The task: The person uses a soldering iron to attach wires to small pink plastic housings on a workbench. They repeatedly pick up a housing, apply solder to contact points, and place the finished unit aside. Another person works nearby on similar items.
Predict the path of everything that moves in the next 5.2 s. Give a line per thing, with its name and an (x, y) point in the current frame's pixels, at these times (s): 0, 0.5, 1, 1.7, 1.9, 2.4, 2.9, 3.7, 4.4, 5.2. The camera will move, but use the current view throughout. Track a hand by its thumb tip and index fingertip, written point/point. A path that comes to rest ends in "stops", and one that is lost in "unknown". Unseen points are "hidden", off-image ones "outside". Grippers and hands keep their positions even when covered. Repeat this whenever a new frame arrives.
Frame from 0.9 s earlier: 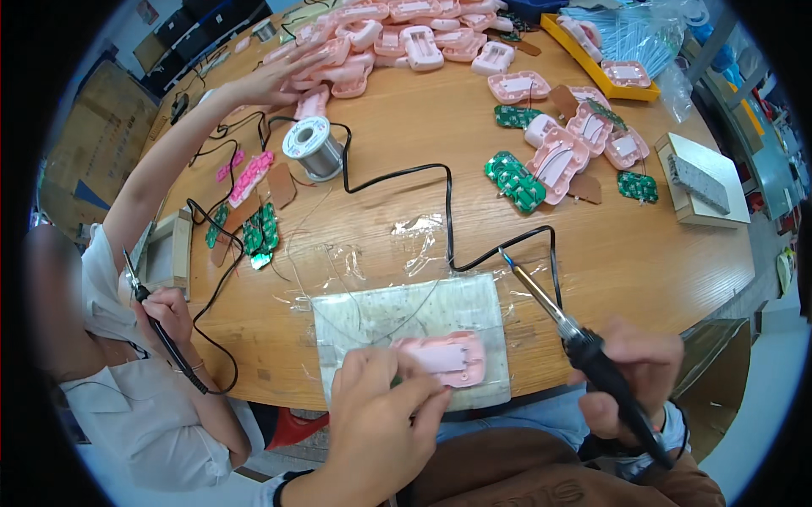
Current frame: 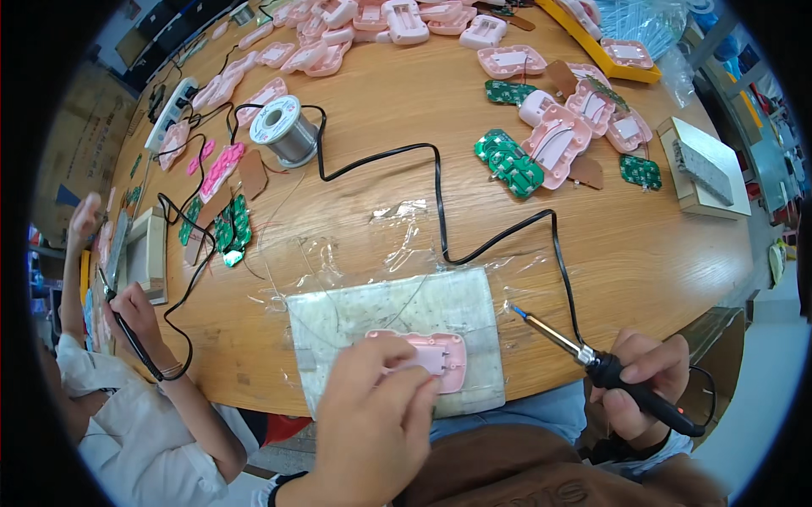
black soldering iron: (606, 371) (548, 412) (539, 414) (530, 354) (457, 350) (569, 371) (544, 394) (561, 391) (567, 353) (588, 256)
pink plastic housing: (419, 360) (420, 357) (420, 357) (423, 356) (418, 349) (430, 355) (428, 355) (430, 356) (432, 355) (476, 258)
green circuit board with wires: (401, 396) (411, 402) (413, 404) (412, 399) (413, 399) (416, 397) (411, 395) (410, 395) (422, 372) (442, 333)
left hand: (427, 385)/(423, 379) (434, 381)/(428, 376) (436, 382)/(429, 376) (432, 384)/(430, 373) (428, 384)/(428, 372) (439, 374)/(435, 368) (438, 373)/(434, 369) (435, 372)/(431, 367) (433, 366)/(424, 365) (307, 342)/(303, 327)
right hand: (594, 401)/(631, 368) (539, 437)/(555, 424) (532, 437)/(546, 421) (506, 419)/(493, 387) (465, 398)/(436, 379) (544, 415)/(573, 373) (539, 417)/(555, 399) (556, 412)/(575, 393) (533, 417)/(542, 376) (511, 324)/(547, 280)

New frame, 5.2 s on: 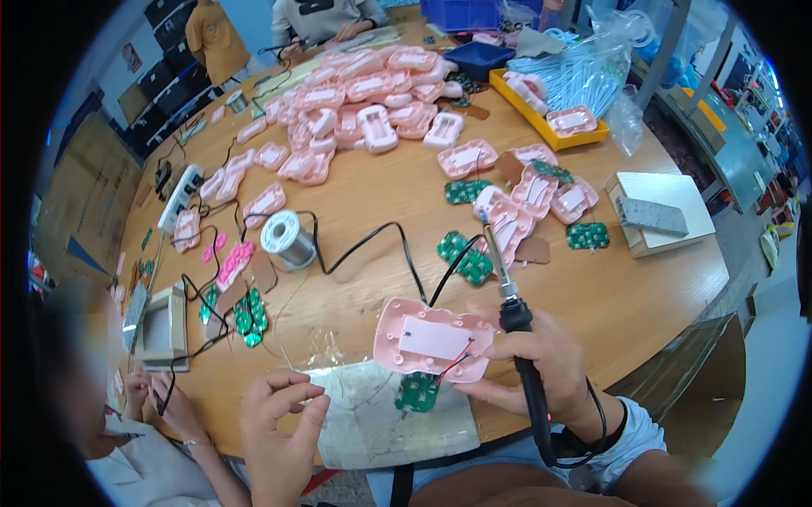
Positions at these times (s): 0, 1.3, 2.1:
black soldering iron: (519, 327) (584, 278) (647, 294)
pink plastic housing: (433, 340) (551, 257) (551, 257)
green circuit board with wires: (416, 392) (525, 308) (525, 308)
pink plastic housing: (298, 164) (434, 406) hidden
left hand: (320, 402)/(316, 392) (389, 450)/(401, 444) (519, 321)/(523, 314)
right hand: (467, 382)/(482, 350) (544, 300)/(565, 288) (626, 308)/(642, 296)

